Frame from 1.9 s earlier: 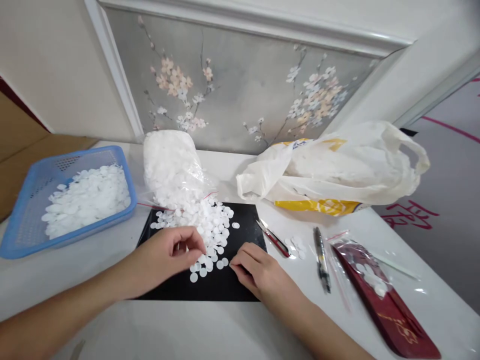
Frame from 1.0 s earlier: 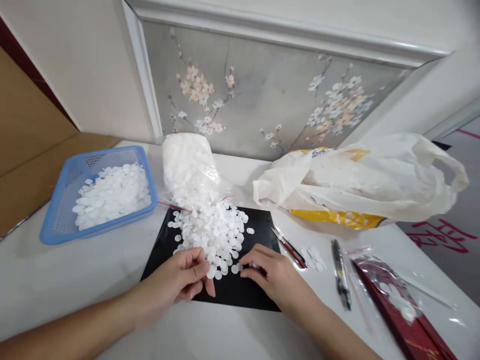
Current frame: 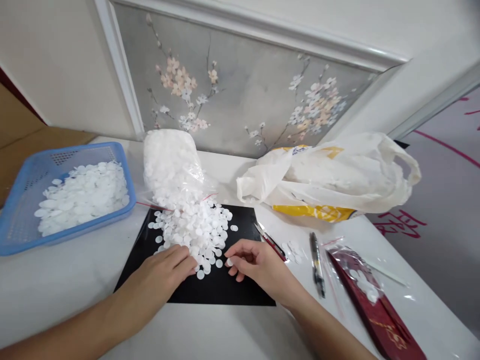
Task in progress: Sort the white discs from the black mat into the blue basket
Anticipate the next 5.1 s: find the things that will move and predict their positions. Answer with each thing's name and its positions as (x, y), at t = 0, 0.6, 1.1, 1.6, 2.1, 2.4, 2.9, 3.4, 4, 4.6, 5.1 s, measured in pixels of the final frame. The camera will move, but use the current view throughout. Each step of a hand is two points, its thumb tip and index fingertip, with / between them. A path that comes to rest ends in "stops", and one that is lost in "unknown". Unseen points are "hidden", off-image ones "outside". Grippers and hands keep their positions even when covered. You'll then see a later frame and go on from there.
small white disc: hidden (216, 258) (227, 264) hidden hidden hidden hidden hidden hidden hidden hidden
small white disc: hidden hidden hidden (207, 268) (206, 278) (204, 279) hidden hidden hidden hidden hidden
right hand: (227, 259)/(227, 259) (219, 260)/(222, 269) (220, 258)/(227, 263) (214, 269)/(211, 277) (211, 281)/(207, 277) (208, 278)/(203, 281) (223, 267)/(226, 279) (230, 264)/(229, 274) (231, 265)/(226, 266) (226, 264)/(222, 272) (230, 253)/(238, 264)

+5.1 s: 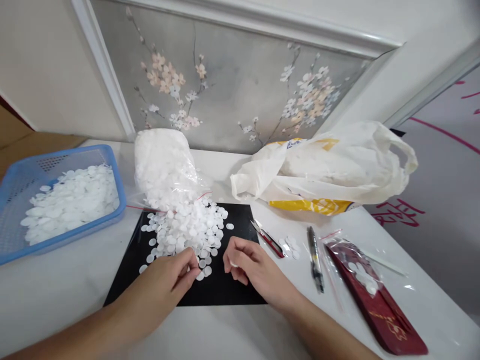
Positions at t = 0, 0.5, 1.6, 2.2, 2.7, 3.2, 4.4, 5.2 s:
left hand: (198, 268)/(190, 283) (195, 266)/(187, 269) (186, 254)/(175, 257) (205, 280)/(204, 290) (196, 252)/(175, 296) (189, 278)/(188, 276) (177, 265)/(164, 281) (175, 287)/(174, 285)
right hand: (223, 254)/(232, 265) (213, 271)/(208, 280) (212, 261)/(209, 269) (220, 264)/(214, 272) (211, 267)/(203, 276) (216, 264)/(212, 271) (199, 269)/(211, 271) (201, 273)/(196, 279)

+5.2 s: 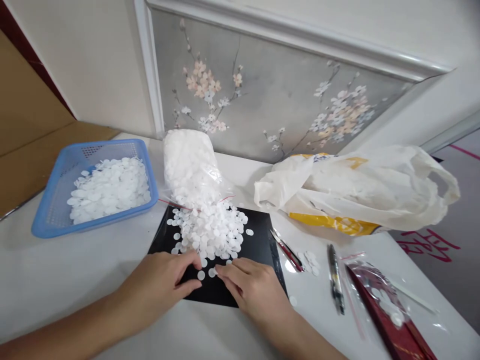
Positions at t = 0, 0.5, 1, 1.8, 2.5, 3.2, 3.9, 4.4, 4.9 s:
left hand: (199, 279)/(196, 276) (198, 267)/(196, 281) (202, 253)/(192, 264) (208, 242)/(203, 268) (196, 277)/(190, 293) (211, 275)/(210, 274) (177, 223)/(171, 244) (93, 186)/(95, 160) (208, 244)/(214, 256)
right hand: (224, 269)/(217, 274) (230, 273)/(225, 283) (236, 273)/(239, 279) (240, 260)/(236, 268) (233, 282)/(236, 289) (227, 279)/(230, 282) (248, 255)/(237, 266) (119, 192)/(99, 172) (284, 226)/(283, 227)

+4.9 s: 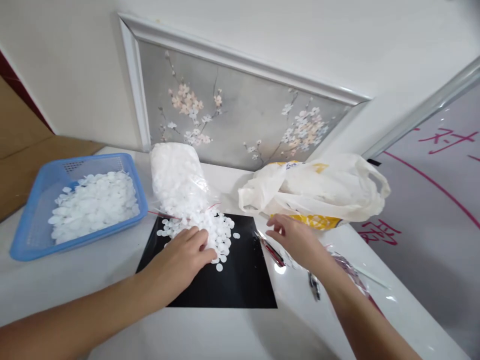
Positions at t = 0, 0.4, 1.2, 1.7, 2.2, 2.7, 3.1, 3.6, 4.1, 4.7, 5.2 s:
red thread snips: (271, 250) (278, 238) (315, 233) (295, 227) (296, 230) (292, 233) (287, 234) (287, 236) (286, 239) (284, 238) (283, 235)
small white disc: hidden hidden (268, 234) (268, 234) (268, 237) (270, 237) (271, 240) (272, 242) (271, 244) (270, 244) (264, 230)
left hand: (201, 252)/(207, 263) (216, 255)/(226, 263) (274, 232)/(265, 232) (274, 231)/(269, 232) (266, 230)/(268, 226) (272, 232)/(270, 230) (275, 236)/(272, 233) (274, 240)/(275, 233) (276, 242)/(275, 235) (273, 240)/(274, 232) (269, 225)/(265, 225)
right hand: (267, 229)/(266, 230) (271, 246)/(267, 238) (287, 239)/(273, 221) (284, 247)/(273, 227) (286, 247)/(273, 229) (285, 248)/(272, 232) (285, 250)/(273, 234) (285, 250)/(273, 234) (285, 251)/(272, 236) (285, 250)/(271, 236) (285, 239)/(273, 228)

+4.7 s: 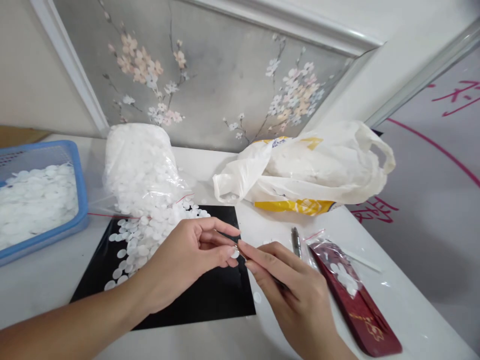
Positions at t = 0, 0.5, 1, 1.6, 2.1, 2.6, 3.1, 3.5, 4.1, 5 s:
red thread snips: (244, 255) (256, 235) (230, 250) (233, 262) (233, 262) (233, 262) (230, 250) (243, 252) (286, 241) (238, 250)
small white disc: (235, 253) (223, 239) hidden hidden hidden hidden hidden hidden hidden hidden
small white disc: hidden hidden hidden hidden (197, 295) (199, 296) (207, 293) (218, 276) (236, 250) (224, 243)
left hand: (238, 249)/(241, 236) (229, 233)/(226, 230) (7, 199)/outside (159, 287)/(162, 291) (185, 293)/(182, 288) (174, 275)/(181, 284) (187, 279)/(183, 286) (211, 286)/(206, 302) (239, 249)/(237, 238) (229, 237)/(227, 236)
right hand: (254, 260)/(236, 244) (262, 238)/(249, 224) (240, 249)/(230, 237) (188, 283)/(190, 300) (215, 276)/(206, 292) (207, 292)/(203, 293) (238, 256)/(224, 266) (249, 259)/(240, 251) (269, 236)/(260, 230) (245, 254)/(230, 231)

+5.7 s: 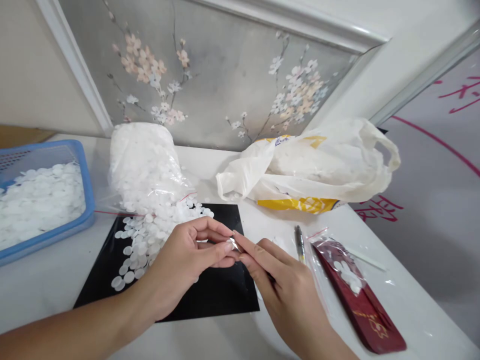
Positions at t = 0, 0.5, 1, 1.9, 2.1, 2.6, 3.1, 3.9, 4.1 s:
red thread snips: (239, 248) (239, 248) (239, 249) (245, 258) (211, 277) (206, 268) (209, 260) (174, 263) (178, 272)
small white disc: (232, 244) (232, 245) (232, 246) (155, 259) hidden hidden hidden hidden hidden
small white disc: hidden hidden hidden (191, 280) (191, 280) (201, 270) (203, 259) hidden hidden
left hand: (234, 240)/(232, 237) (237, 240)/(232, 238) (237, 241)/(233, 238) (164, 242)/(160, 262) (177, 263)/(161, 294) (174, 280)/(180, 292) (181, 271)/(180, 284) (162, 234)/(163, 256) (158, 244)/(163, 258)
right hand: (248, 254)/(231, 232) (247, 254)/(232, 232) (248, 255)/(232, 234) (237, 250)/(239, 263) (209, 277)/(207, 281) (205, 272)/(209, 277) (204, 258)/(215, 265) (184, 252)/(177, 256) (193, 270)/(188, 270)

